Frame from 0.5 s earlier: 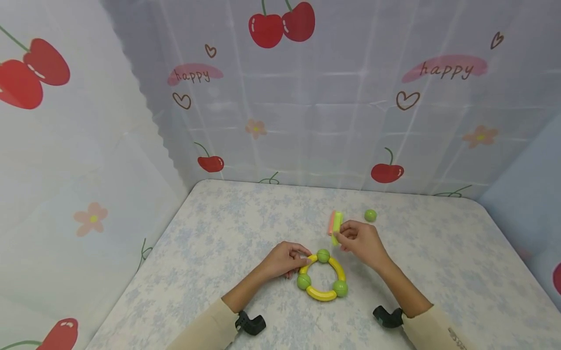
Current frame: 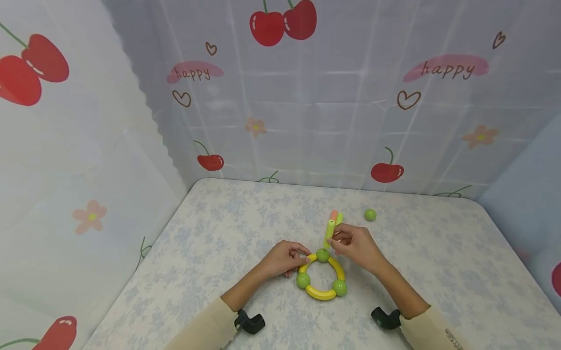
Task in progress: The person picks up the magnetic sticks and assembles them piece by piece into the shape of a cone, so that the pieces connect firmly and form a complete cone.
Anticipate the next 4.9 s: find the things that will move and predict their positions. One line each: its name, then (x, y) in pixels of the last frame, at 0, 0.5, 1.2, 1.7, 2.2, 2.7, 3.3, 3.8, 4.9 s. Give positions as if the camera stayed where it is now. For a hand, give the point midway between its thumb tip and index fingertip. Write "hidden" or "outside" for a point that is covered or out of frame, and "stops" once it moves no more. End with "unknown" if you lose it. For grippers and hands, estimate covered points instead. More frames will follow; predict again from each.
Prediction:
yellow magnetic ring with green balls: (322, 277) (322, 277) (322, 277) (322, 277) (322, 277) (322, 275) (315, 270) stops
light green magnetic stick: (330, 233) (327, 239) (326, 241) (329, 241) (336, 243) (343, 248) (342, 261) (336, 268) (336, 274)
left hand: (314, 259) (314, 259) (309, 266) (310, 269) (308, 264) (306, 258) (309, 250) (316, 247) (310, 251)
right hand: (331, 241) (328, 247) (332, 254) (335, 256) (340, 256) (346, 261) (347, 272) (345, 278) (349, 238)

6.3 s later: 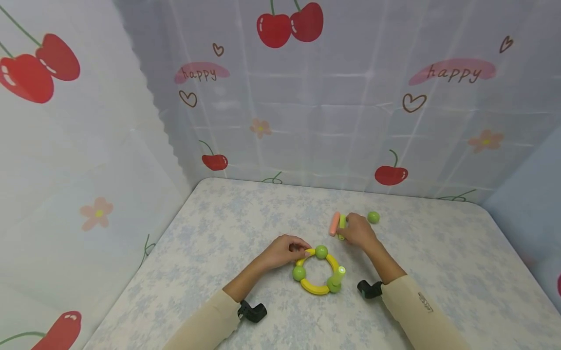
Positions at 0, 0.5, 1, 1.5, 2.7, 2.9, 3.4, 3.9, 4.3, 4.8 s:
light green magnetic stick: (338, 276) (338, 276) (338, 276) (338, 276) (338, 276) (338, 276) (338, 276) (330, 278) (320, 278) (301, 273)
light green magnetic stick: (342, 227) (343, 227) (341, 227) (333, 229) (326, 237) (325, 238) (325, 239) (330, 239) (337, 245) (340, 259)
left hand: (313, 252) (313, 252) (313, 253) (313, 252) (312, 252) (312, 255) (310, 265) (308, 260) (307, 254) (308, 249)
right hand: (345, 227) (346, 227) (343, 226) (335, 230) (325, 244) (325, 244) (329, 248) (332, 252) (340, 256) (345, 270)

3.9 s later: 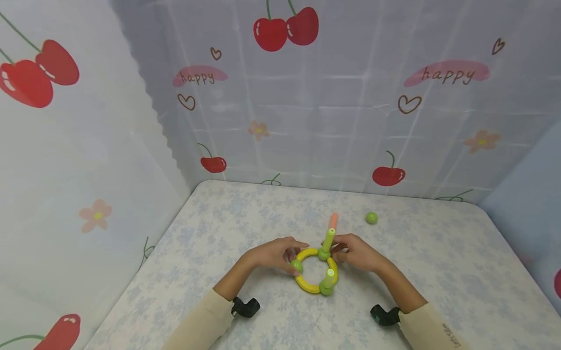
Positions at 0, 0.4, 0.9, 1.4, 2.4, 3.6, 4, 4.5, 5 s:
light green magnetic stick: (329, 279) (319, 279) (300, 274) (293, 265) (291, 261) stops
light green magnetic stick: (329, 240) (335, 246) (338, 260) (335, 268) (333, 274) stops
left hand: (306, 261) (305, 255) (307, 250) (313, 249) (305, 252) stops
right hand: (331, 252) (338, 257) (344, 270) (341, 279) (339, 229) (337, 225) (336, 226) (336, 228) (328, 228)

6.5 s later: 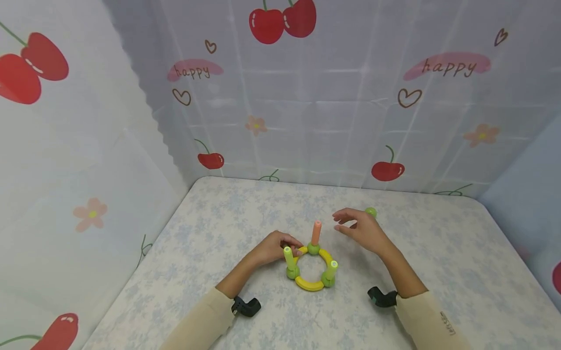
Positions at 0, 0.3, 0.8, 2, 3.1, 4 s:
green magnetic ball: (371, 212) (371, 212) (370, 214) (356, 221) (329, 214) (320, 220)
right hand: (337, 223) (354, 212) (367, 215) (355, 220) (330, 215) (322, 220)

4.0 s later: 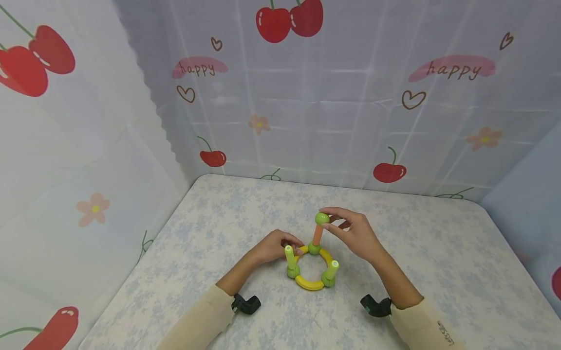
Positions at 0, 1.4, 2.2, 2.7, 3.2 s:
light green magnetic stick: (290, 257) (300, 256) stops
pink magnetic stick: (317, 234) (315, 239) (315, 250) hidden hidden
green magnetic ball: (322, 220) (316, 227) (311, 240) stops
left hand: (305, 250) (304, 261) stops
right hand: (324, 220) (319, 227) (314, 241) (331, 243) (328, 266)

